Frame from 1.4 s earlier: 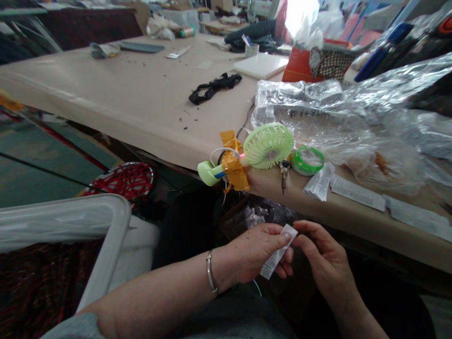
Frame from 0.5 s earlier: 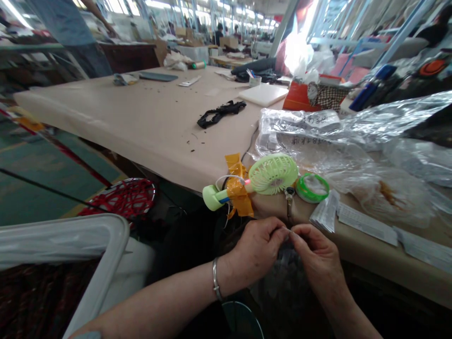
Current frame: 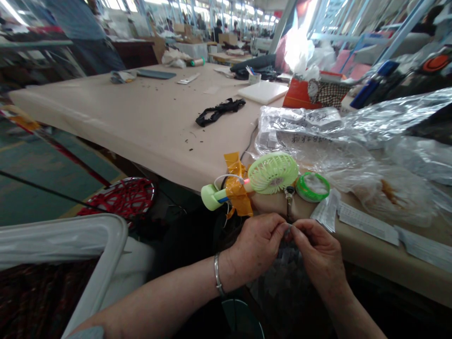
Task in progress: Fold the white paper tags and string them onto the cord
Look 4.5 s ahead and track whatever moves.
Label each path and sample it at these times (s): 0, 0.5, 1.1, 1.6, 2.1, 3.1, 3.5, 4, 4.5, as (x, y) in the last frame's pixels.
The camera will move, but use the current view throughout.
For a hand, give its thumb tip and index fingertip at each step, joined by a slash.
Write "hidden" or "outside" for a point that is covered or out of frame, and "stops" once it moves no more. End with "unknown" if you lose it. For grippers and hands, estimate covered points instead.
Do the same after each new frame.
white paper tag: hidden hidden hidden (320, 249) (295, 273) (306, 285) (296, 283) (297, 286) (293, 277)
left hand: (286, 225)/(289, 238) (285, 222)/(288, 235) (277, 244)/(281, 240) (320, 248)/(322, 259) (309, 255)/(312, 260) (328, 270)/(324, 274) (308, 260)/(314, 272) (309, 259)/(316, 274) (309, 258)/(299, 266)
right hand: (292, 229)/(291, 233) (292, 226)/(291, 229) (334, 240)/(333, 225) (330, 275)/(319, 271) (348, 240)/(354, 221) (310, 296)/(300, 298) (393, 265)/(420, 243) (433, 281)/(433, 272) (295, 295)/(284, 296)

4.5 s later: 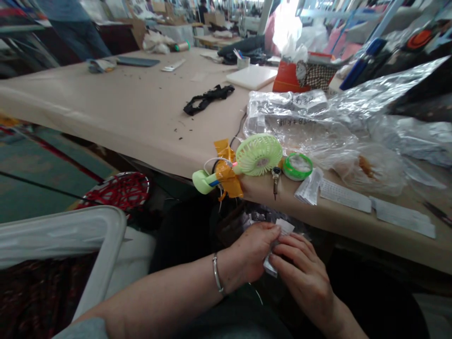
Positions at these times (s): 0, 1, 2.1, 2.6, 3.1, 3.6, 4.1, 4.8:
white paper tag: (278, 245) (283, 268) (273, 257) (270, 249) (273, 211) (274, 204) (275, 202) hidden
left hand: (291, 228)/(283, 235) (303, 247)/(303, 271) (293, 239)/(289, 254) (286, 237)/(285, 251) (269, 210)/(275, 218) (270, 203)/(275, 213) (270, 200)/(274, 212) (261, 215)/(267, 215)
right hand: (279, 259)/(269, 260) (297, 259)/(284, 241) (289, 244)/(285, 226) (279, 232)/(282, 239) (272, 212)/(275, 217) (275, 207)/(276, 209) (276, 204)/(276, 206) (310, 216)/(304, 207)

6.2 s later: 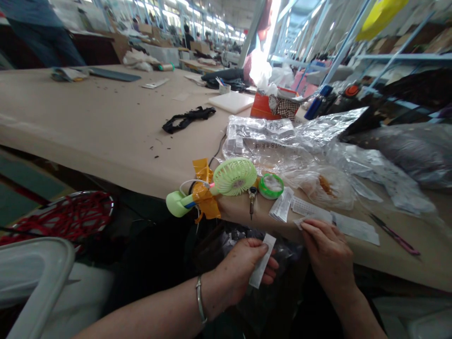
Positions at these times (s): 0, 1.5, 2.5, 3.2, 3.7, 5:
white paper tag: (262, 261) (261, 269) (257, 269) (260, 273) (258, 292) (250, 335)
left hand: (267, 246)/(273, 253) (269, 250)/(274, 258) (268, 253)/(265, 257) (272, 251)/(275, 266) (277, 277)/(275, 290) (271, 317)/(271, 332)
right hand: (304, 232)/(301, 226) (341, 247)/(352, 228) (265, 275)/(256, 277) (277, 261)/(276, 253) (267, 274)/(263, 258) (267, 314)/(259, 290)

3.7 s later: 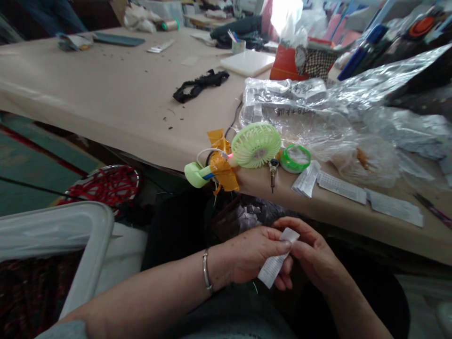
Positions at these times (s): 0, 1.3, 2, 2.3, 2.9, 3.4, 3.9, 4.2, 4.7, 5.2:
white paper tag: (278, 258) (270, 292) (265, 272) (266, 218) (271, 199) (272, 195) (271, 201) hidden hidden hidden
left hand: (301, 247)/(296, 258) (292, 280)/(291, 293) (282, 252)/(283, 273) (270, 226)/(272, 234) (268, 198)/(272, 208) (268, 194)/(269, 207) (266, 200)/(267, 212) (258, 212)/(264, 210) (256, 227)/(260, 232) (273, 238)/(276, 242)
right hand: (288, 244)/(282, 229) (287, 277)/(278, 256) (277, 248)/(279, 255) (271, 219)/(273, 226) (274, 200)/(273, 205) (274, 198)/(273, 202) (275, 206)/(273, 205) (301, 185)/(298, 178) (320, 175)/(318, 174) (315, 201)/(309, 194)

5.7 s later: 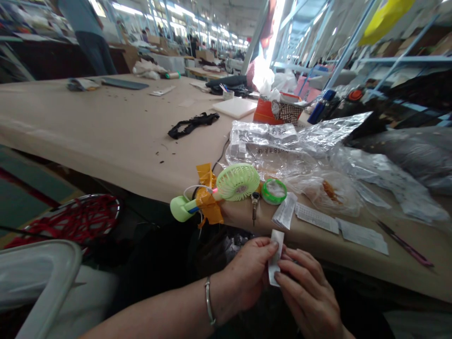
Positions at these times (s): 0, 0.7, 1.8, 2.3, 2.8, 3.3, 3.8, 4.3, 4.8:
white paper tag: (275, 257) (265, 285) (263, 279) (256, 286) (272, 274) (258, 257) (258, 260) (257, 283) (258, 297)
left hand: (283, 243)/(284, 250) (279, 263)/(278, 272) (273, 262)/(270, 266) (272, 261)/(269, 273) (273, 257)/(278, 267) (264, 252)/(261, 260) (267, 253)/(268, 264) (272, 263)/(274, 279) (281, 279)/(276, 300)
right hand: (290, 280)/(278, 278) (312, 238)/(307, 231) (268, 291)/(258, 288) (341, 251)/(342, 233) (332, 264)/(327, 258) (258, 291)/(248, 293) (259, 296)/(247, 294) (267, 259)/(270, 266) (273, 291)/(260, 272)

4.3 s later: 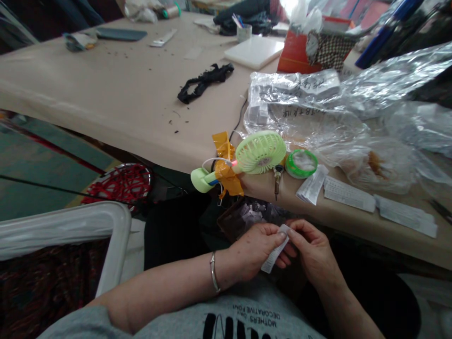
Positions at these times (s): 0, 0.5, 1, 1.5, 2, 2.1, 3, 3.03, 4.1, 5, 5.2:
white paper tag: (275, 249) (278, 262) (271, 248) (268, 242) (271, 211) (273, 208) (276, 201) (276, 201) hidden hidden hidden
white paper tag: hidden hidden hidden hidden hidden hidden hidden hidden (316, 190) (293, 234) (298, 235)
white paper tag: hidden hidden hidden hidden hidden hidden hidden hidden hidden (340, 204) (319, 225)
left hand: (293, 235)/(293, 247) (304, 252)/(296, 266) (293, 242)/(286, 250) (287, 230)/(285, 241) (273, 215)/(276, 223) (271, 210)/(277, 218) (271, 200)/(274, 211) (271, 200)/(274, 210) (281, 223)/(285, 229) (307, 220)/(307, 225) (314, 222)/(315, 227)
right hand: (287, 229)/(289, 235) (293, 259)/(279, 241) (284, 238)/(280, 217) (283, 225)/(282, 224) (276, 213)/(277, 217) (276, 211)/(277, 216) (278, 204)/(277, 207) (279, 203)/(277, 207) (323, 211)/(316, 204) (339, 214)/(332, 211) (325, 235)/(317, 235)

